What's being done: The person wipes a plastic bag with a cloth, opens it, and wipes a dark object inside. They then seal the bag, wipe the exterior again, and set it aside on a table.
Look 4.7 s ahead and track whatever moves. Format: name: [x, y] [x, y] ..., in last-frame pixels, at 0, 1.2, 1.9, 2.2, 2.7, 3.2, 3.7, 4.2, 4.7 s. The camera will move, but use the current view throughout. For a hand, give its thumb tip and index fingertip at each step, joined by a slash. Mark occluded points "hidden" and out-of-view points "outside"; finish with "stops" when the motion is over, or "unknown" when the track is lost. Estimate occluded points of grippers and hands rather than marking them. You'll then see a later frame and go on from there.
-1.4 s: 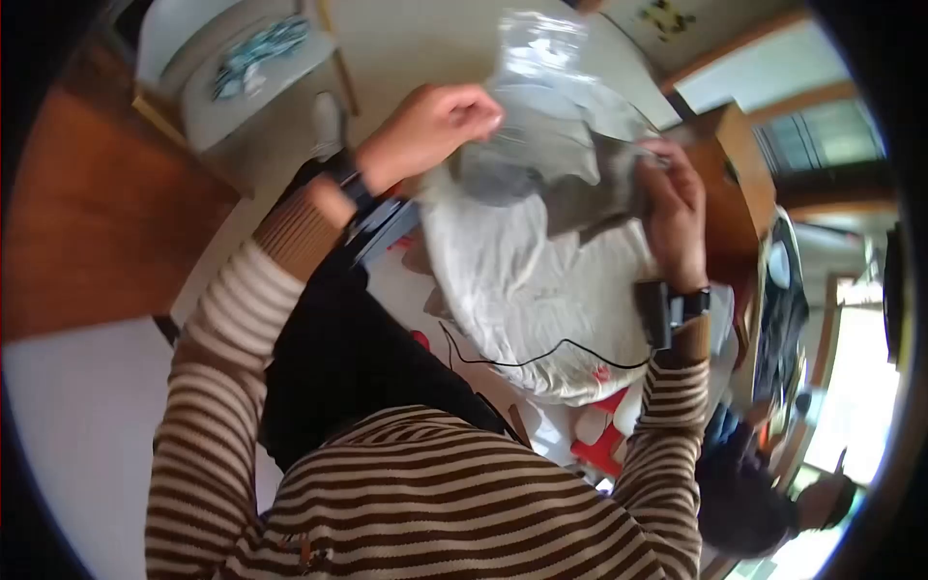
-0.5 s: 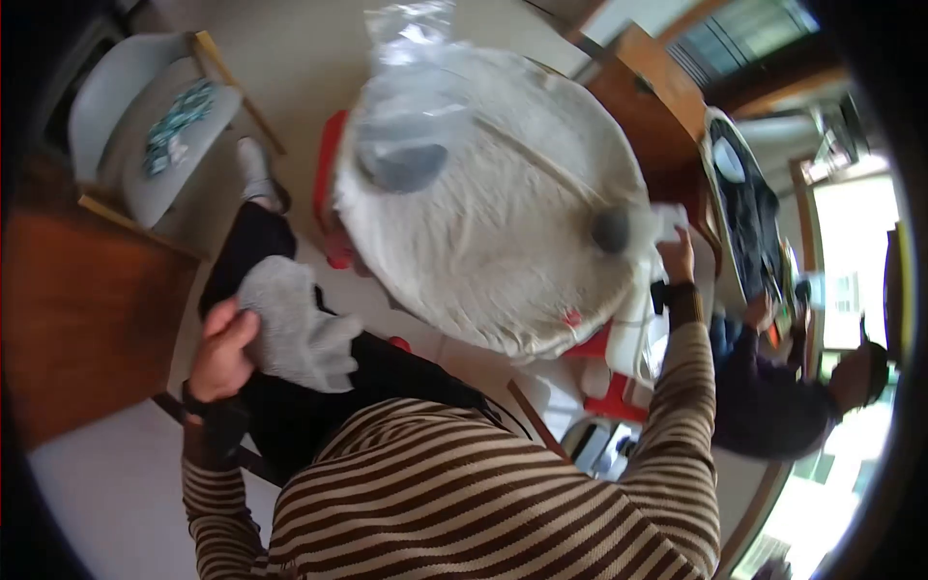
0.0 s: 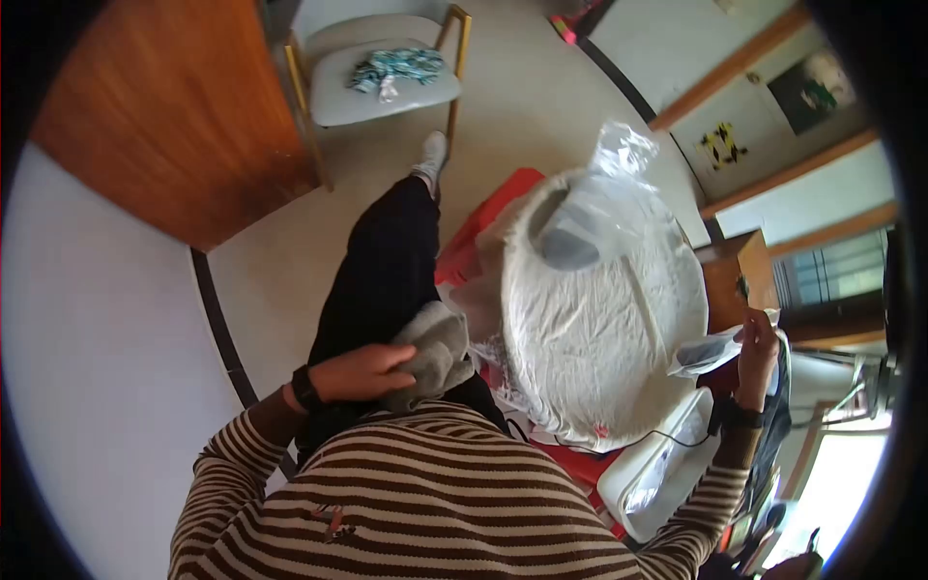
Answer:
gray cloth: [432, 352] [383, 373] [405, 369] [404, 369] [416, 370] stops
clear zip bag with dark object and white label: [708, 351] [320, 284] [286, 282] [277, 284] [252, 307] [238, 321] [243, 316] [348, 265] [356, 257]
left hand: [411, 380]/[416, 368] [259, 312]/[295, 283] [276, 298]/[326, 282] [279, 300]/[325, 284] [282, 299]/[324, 281] [284, 292]/[325, 274] [284, 292]/[323, 274] [283, 300]/[319, 280] [287, 308]/[317, 287]
right hand: [750, 322]/[746, 314] [472, 265]/[463, 243] [413, 364]/[409, 349] [415, 348]/[409, 344] [440, 209]/[434, 200] [422, 221]/[420, 217] [437, 218]/[435, 222] [439, 301]/[429, 282] [423, 364]/[396, 349]

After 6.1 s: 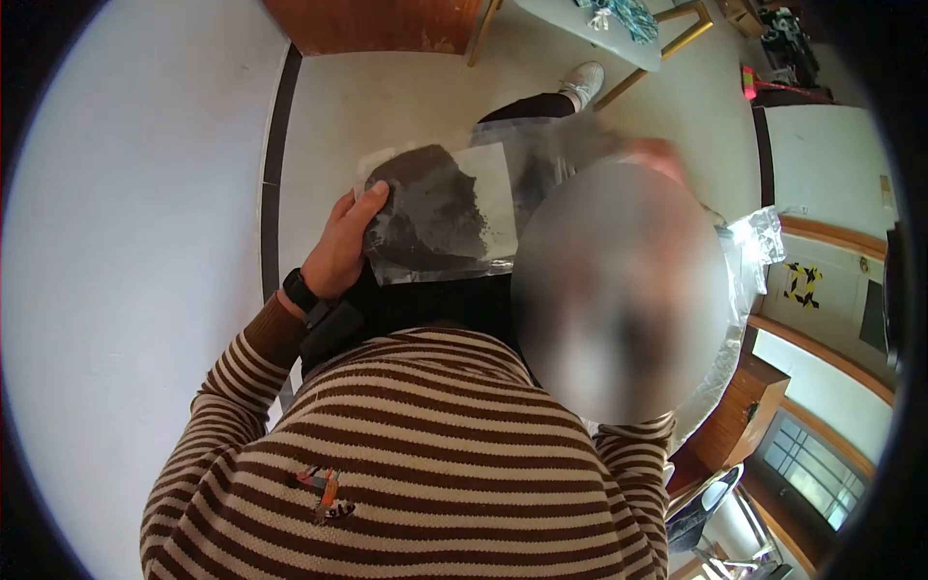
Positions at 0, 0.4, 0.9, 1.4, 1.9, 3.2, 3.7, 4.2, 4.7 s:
gray cloth: hidden [579, 277] [583, 302] [492, 243] [456, 223] [613, 175] [601, 216] [559, 238] [578, 187]
clear zip bag with dark object and white label: [464, 203] [468, 209] [492, 242] [555, 154] [535, 170] [436, 165] [440, 169] [475, 167] [509, 177]
left hand: [383, 186]/[409, 185] [379, 196]/[396, 191] [413, 215]/[437, 218] [497, 345]/[490, 231] [455, 260]/[461, 229] [359, 135]/[399, 117] [361, 128]/[406, 98] [416, 167]/[459, 142] [444, 151]/[443, 95]
right hand: [615, 198]/[624, 162] [586, 280]/[586, 270] [598, 280]/[580, 238] [537, 240]/[530, 173] [496, 216]/[482, 170] [629, 179]/[642, 141] [619, 233]/[624, 192] [584, 264]/[596, 194] [564, 212]/[581, 163]

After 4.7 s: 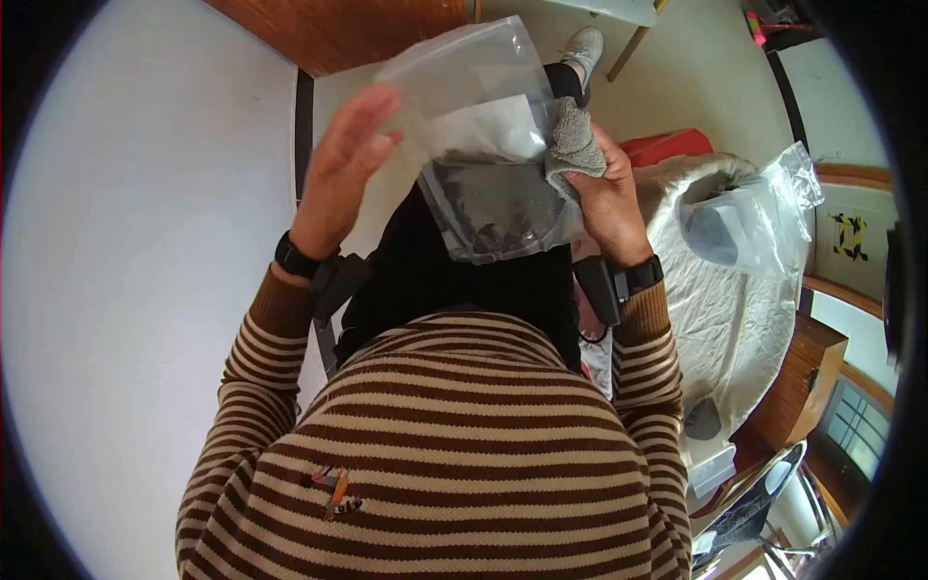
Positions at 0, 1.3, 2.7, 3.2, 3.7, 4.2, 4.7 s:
gray cloth: [574, 148] [574, 150] [584, 149] [576, 159] [561, 161] [562, 154] [540, 232]
clear zip bag with dark object and white label: [486, 148] [438, 46] [435, 39] [443, 48] [435, 37] [444, 14] [517, 33]
left hand: [393, 135]/[386, 83] [397, 66]/[456, 48] [403, 62]/[473, 56] [416, 87]/[459, 71] [401, 68]/[456, 55] [424, 45]/[469, 30] [475, 24]/[519, 31]
right hand: [553, 173]/[559, 117] [579, 145]/[592, 78] [598, 143]/[617, 99] [577, 150]/[590, 99] [565, 178]/[585, 106] [553, 153]/[580, 76] [534, 215]/[521, 159]

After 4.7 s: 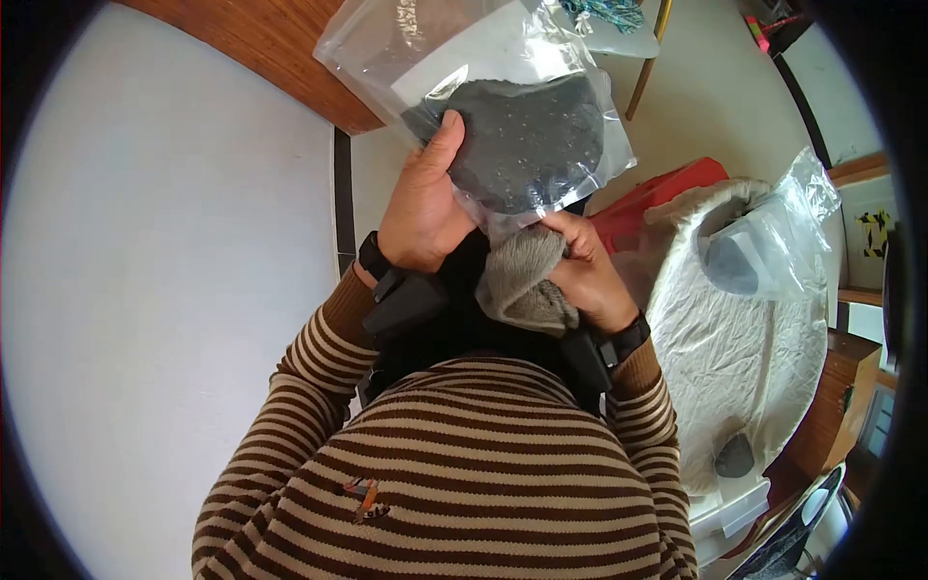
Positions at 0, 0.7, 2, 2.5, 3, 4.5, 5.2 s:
gray cloth: [525, 281] [532, 169] [646, 231] [619, 225] [644, 198] [547, 226] [514, 244]
clear zip bag with dark object and white label: [486, 109] [468, 93] [495, 255] [486, 267] [488, 275] [485, 276] [482, 260]
left hand: [447, 109]/[491, 105] [456, 138]/[498, 125] [451, 246]/[460, 252] [478, 187]/[497, 151] [518, 183]/[524, 182] [493, 179]/[494, 196] [509, 177]/[507, 192]
right hand: [520, 267]/[504, 219] [547, 178]/[530, 129] [657, 235]/[629, 213] [628, 213]/[610, 194] [643, 189]/[641, 160] [539, 210]/[525, 188] [522, 275]/[508, 219]

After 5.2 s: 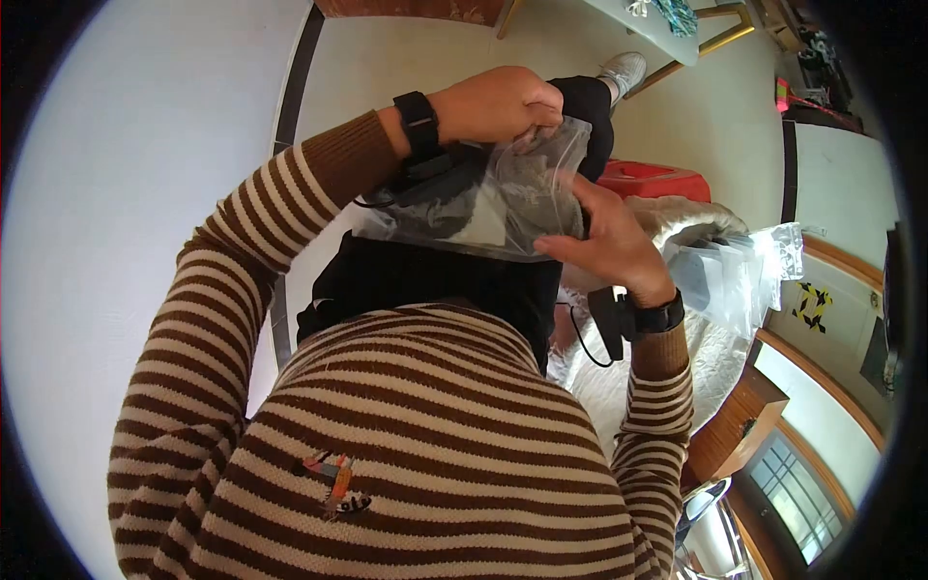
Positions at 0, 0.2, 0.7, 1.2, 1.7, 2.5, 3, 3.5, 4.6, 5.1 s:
gray cloth: [536, 200] [530, 211] [575, 215] [562, 184] [624, 171] [628, 340] [646, 344] [665, 348] stops
clear zip bag with dark object and white label: [486, 203] [484, 199] [489, 202] [490, 203] [491, 202] [490, 189] [688, 193] [664, 285] [704, 314] [677, 298]
left hand: [555, 125]/[542, 138] [559, 121]/[542, 134] [556, 117]/[543, 131] [553, 111]/[546, 115] [550, 113]/[539, 132] [542, 91]/[537, 111] [634, 19]/[640, 51] [569, 190]/[561, 176] [640, 165]/[647, 190] [600, 173]/[604, 195]
right hand: [543, 241]/[544, 173] [534, 246]/[529, 192] [589, 195]/[588, 168] [576, 147]/[595, 133] [622, 169]/[636, 145] [634, 337]/[645, 330] [668, 287]/[685, 208] [707, 299]/[678, 264] [680, 331]/[686, 321] [660, 312]/[665, 310]

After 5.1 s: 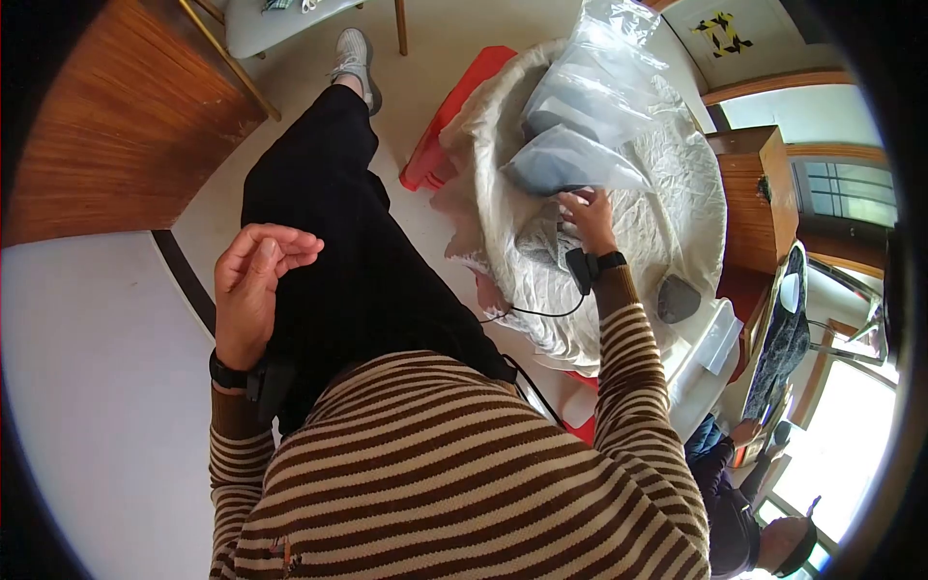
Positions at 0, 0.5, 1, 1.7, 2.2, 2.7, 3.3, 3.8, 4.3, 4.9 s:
gray cloth: [545, 241] [545, 241] [545, 241] [545, 241] [545, 241] [545, 241] [545, 241] [530, 245] [254, 345] [147, 219]
clear zip bag with dark object and white label: [693, 313] [693, 313] [693, 313] [692, 310] [691, 275] [538, 297] [293, 255] [271, 260] [289, 236] [279, 294]
right hand: [564, 192]/[571, 183] [547, 176]/[555, 173] [559, 215]/[563, 208] [725, 329]/[747, 320] [709, 276]/[707, 272] [638, 322]/[626, 307] [559, 214]/[556, 198] [536, 261]/[541, 248] [317, 346]/[279, 342] [204, 207]/[168, 186]

